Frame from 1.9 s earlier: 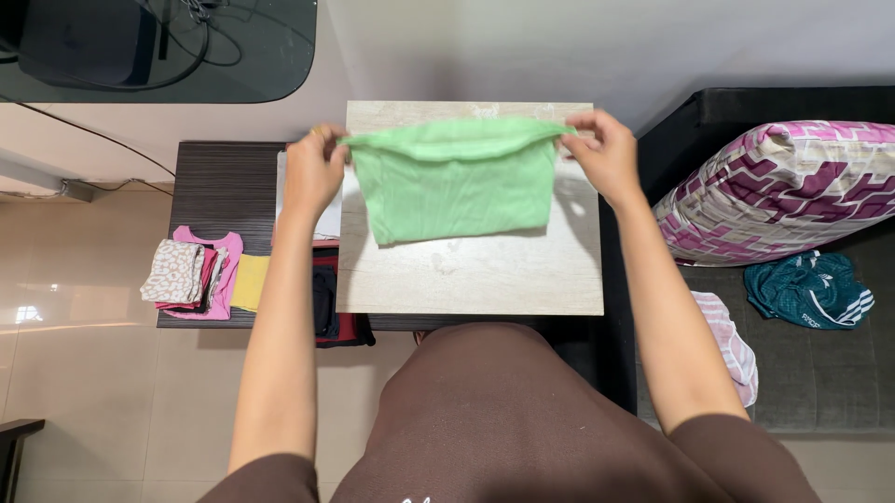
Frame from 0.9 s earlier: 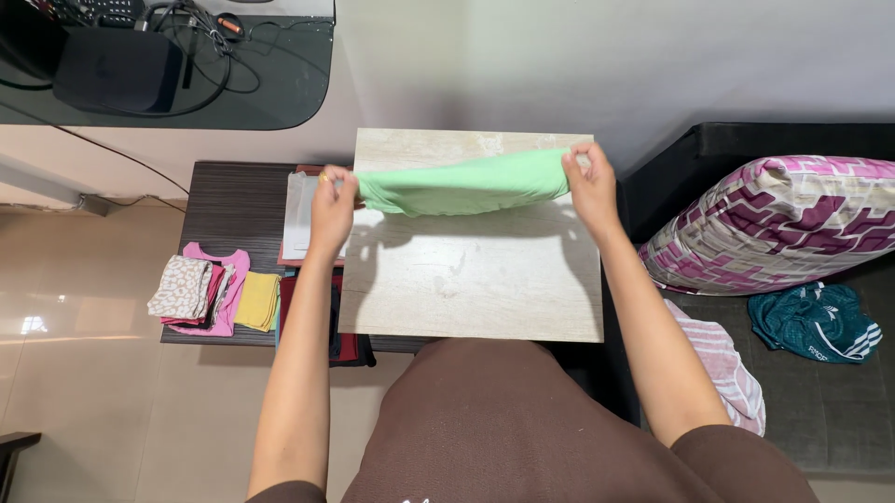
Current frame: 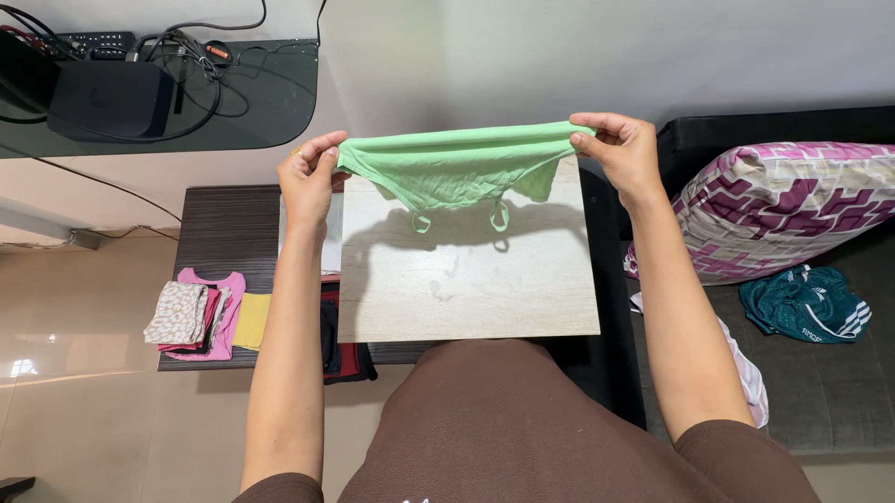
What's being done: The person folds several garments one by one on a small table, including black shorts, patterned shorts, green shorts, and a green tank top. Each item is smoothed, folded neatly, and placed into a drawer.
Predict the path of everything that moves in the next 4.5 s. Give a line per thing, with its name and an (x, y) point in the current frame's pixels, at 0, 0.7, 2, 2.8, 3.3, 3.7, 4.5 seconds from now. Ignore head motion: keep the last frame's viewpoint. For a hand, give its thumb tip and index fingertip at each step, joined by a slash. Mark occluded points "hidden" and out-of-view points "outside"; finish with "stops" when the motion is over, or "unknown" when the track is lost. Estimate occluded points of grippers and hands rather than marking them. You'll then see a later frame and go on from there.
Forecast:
mint green tank top: (459, 166) (470, 185) (461, 244) (488, 232) (501, 234) (498, 235) (493, 235)
left hand: (334, 148)/(343, 137) (365, 184)/(356, 183) (411, 248)/(392, 237) (522, 258)/(508, 229) (501, 265)/(504, 242) (478, 282)/(488, 272) (455, 233)/(458, 248)
right hand: (572, 137)/(572, 118) (573, 177)/(581, 175) (433, 250)/(434, 236) (493, 208)/(494, 214) (523, 219)/(533, 187) (499, 260)/(506, 225) (519, 219)/(525, 216)

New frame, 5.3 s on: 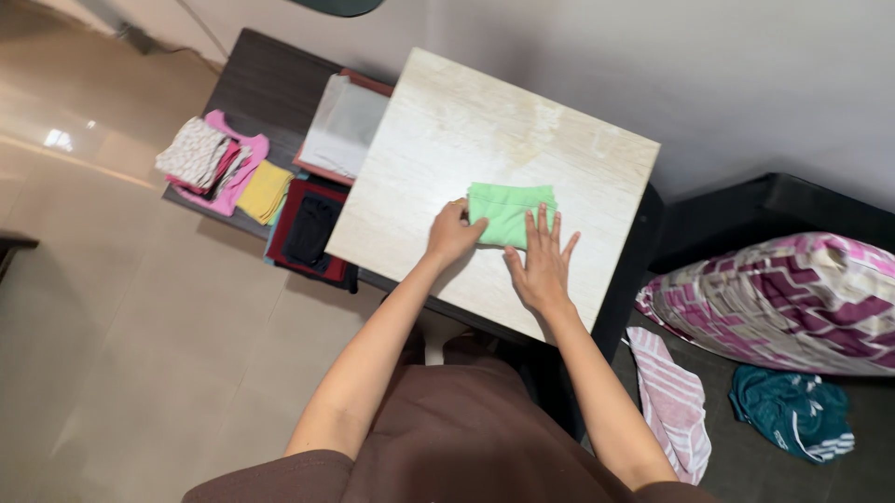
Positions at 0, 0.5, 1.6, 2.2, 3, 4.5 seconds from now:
mint green tank top: (512, 214) (399, 269) (244, 195) (264, 193) (280, 196) hidden
folded lime green garment: hidden hidden hidden hidden (272, 170) (239, 152)
folded yellow garment: (264, 191) (264, 191) (264, 191) (264, 191) (273, 174) hidden
left hand: (486, 219)/(479, 213) (384, 251)/(382, 239) (215, 248)/(216, 248) (254, 186)/(257, 188) (274, 194)/(267, 188) (229, 160)/(241, 165)
right hand: (505, 247)/(529, 211) (401, 277)/(429, 227) (257, 190)/(263, 189) (270, 188)/(278, 187) (284, 207)/(297, 199) (242, 160)/(256, 144)

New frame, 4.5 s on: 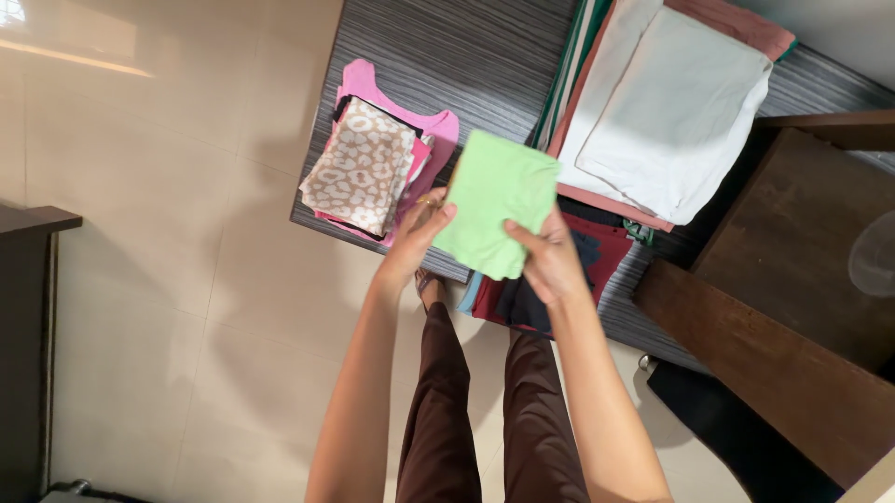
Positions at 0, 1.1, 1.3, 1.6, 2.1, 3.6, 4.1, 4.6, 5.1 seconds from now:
folded lime green garment: (496, 204) (379, 167) (348, 187) (348, 187) (348, 187) hidden hidden hidden hidden
pink and white striped towel: outside outside outside outside outside outside outside outside (871, 466)
left hand: (454, 205)/(456, 202) (339, 209)/(321, 186) (335, 214)/(320, 188) (346, 240)/(342, 209) (619, 362)/(632, 321) outside outside outside outside
right hand: (506, 223)/(517, 182) (413, 237)/(423, 217) (428, 257)/(435, 238) (462, 293)/(470, 274) outside outside outside (866, 487)/(860, 481) (810, 434)/(822, 441)

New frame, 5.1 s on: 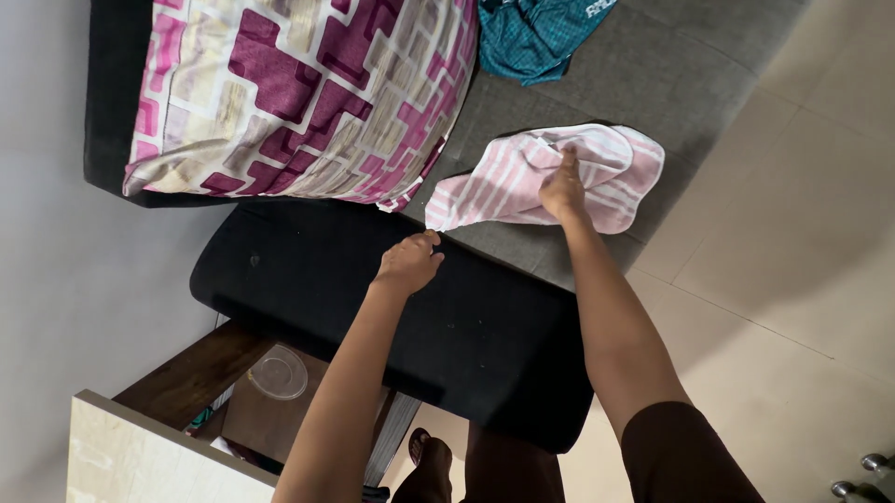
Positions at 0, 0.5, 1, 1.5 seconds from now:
pink and white striped towel: (548, 177) (554, 208) (461, 439) outside
left hand: (440, 258)/(434, 243) (471, 302)/(454, 252) (390, 382)/(403, 376) outside
right hand: (546, 181)/(569, 146) (519, 263)/(507, 251) (416, 450)/(429, 403) (430, 467)/(400, 452)

